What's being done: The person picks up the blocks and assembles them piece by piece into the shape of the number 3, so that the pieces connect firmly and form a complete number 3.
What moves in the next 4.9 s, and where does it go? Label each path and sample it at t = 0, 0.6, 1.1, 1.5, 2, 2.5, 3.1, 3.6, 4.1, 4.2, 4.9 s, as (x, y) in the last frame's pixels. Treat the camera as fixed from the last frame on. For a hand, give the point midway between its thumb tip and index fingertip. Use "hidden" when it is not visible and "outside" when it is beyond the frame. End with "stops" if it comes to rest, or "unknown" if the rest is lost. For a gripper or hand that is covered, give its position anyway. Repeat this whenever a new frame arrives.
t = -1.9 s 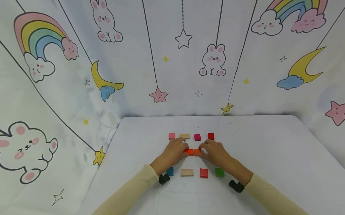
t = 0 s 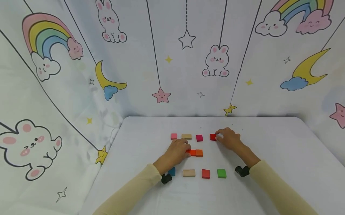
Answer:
dark red block: (213, 137) (212, 140) (208, 145) (205, 146) (202, 146) stops
right hand: (218, 137) (218, 141) (213, 145) (209, 147) (206, 148) (206, 148) (206, 148) (205, 141) stops

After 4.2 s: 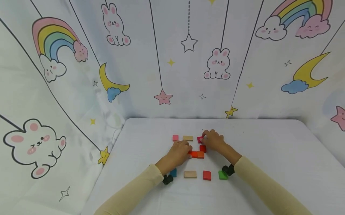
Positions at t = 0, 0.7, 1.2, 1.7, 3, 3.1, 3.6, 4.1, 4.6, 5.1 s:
right hand: (204, 140) (205, 141) (205, 142) (204, 142) (192, 138) (191, 139) (192, 138) (195, 139) stops

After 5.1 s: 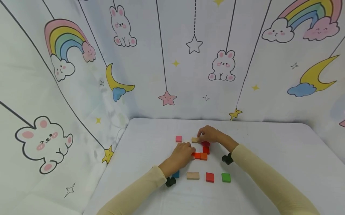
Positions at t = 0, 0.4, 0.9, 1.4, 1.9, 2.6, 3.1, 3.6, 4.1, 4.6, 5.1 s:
light pink block: (178, 139) (178, 139) (178, 139) (178, 139) (181, 138) (187, 138) (187, 139) stops
right hand: (199, 140) (188, 138) (181, 139) (181, 139) (183, 139) (189, 140) (190, 140) (191, 141) (191, 141) (191, 141) (205, 142)

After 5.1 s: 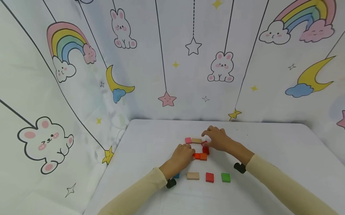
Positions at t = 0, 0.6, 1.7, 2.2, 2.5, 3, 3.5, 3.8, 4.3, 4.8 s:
green block: (226, 177) (226, 177) (223, 174) (214, 166) (210, 165) (208, 164) stops
right hand: (204, 142) (227, 171) (227, 177) (218, 170) (214, 169) (212, 167) (212, 167) (211, 166) (213, 166) (215, 181)

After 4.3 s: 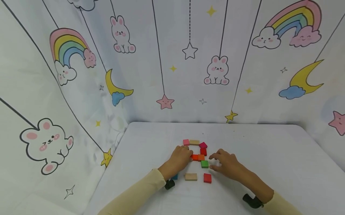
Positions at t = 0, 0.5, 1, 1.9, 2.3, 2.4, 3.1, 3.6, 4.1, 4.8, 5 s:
right hand: (211, 167) (213, 181) (212, 182) (211, 179) (210, 179) (210, 179) (209, 177) (210, 177) (210, 176) (199, 177) (197, 180)

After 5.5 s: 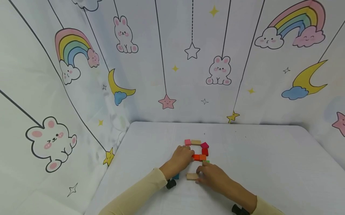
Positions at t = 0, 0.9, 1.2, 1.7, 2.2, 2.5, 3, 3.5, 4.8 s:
right hand: (198, 181) (203, 179) (203, 180) (203, 180) (202, 179) (202, 179) (193, 175) (180, 177) (184, 177)

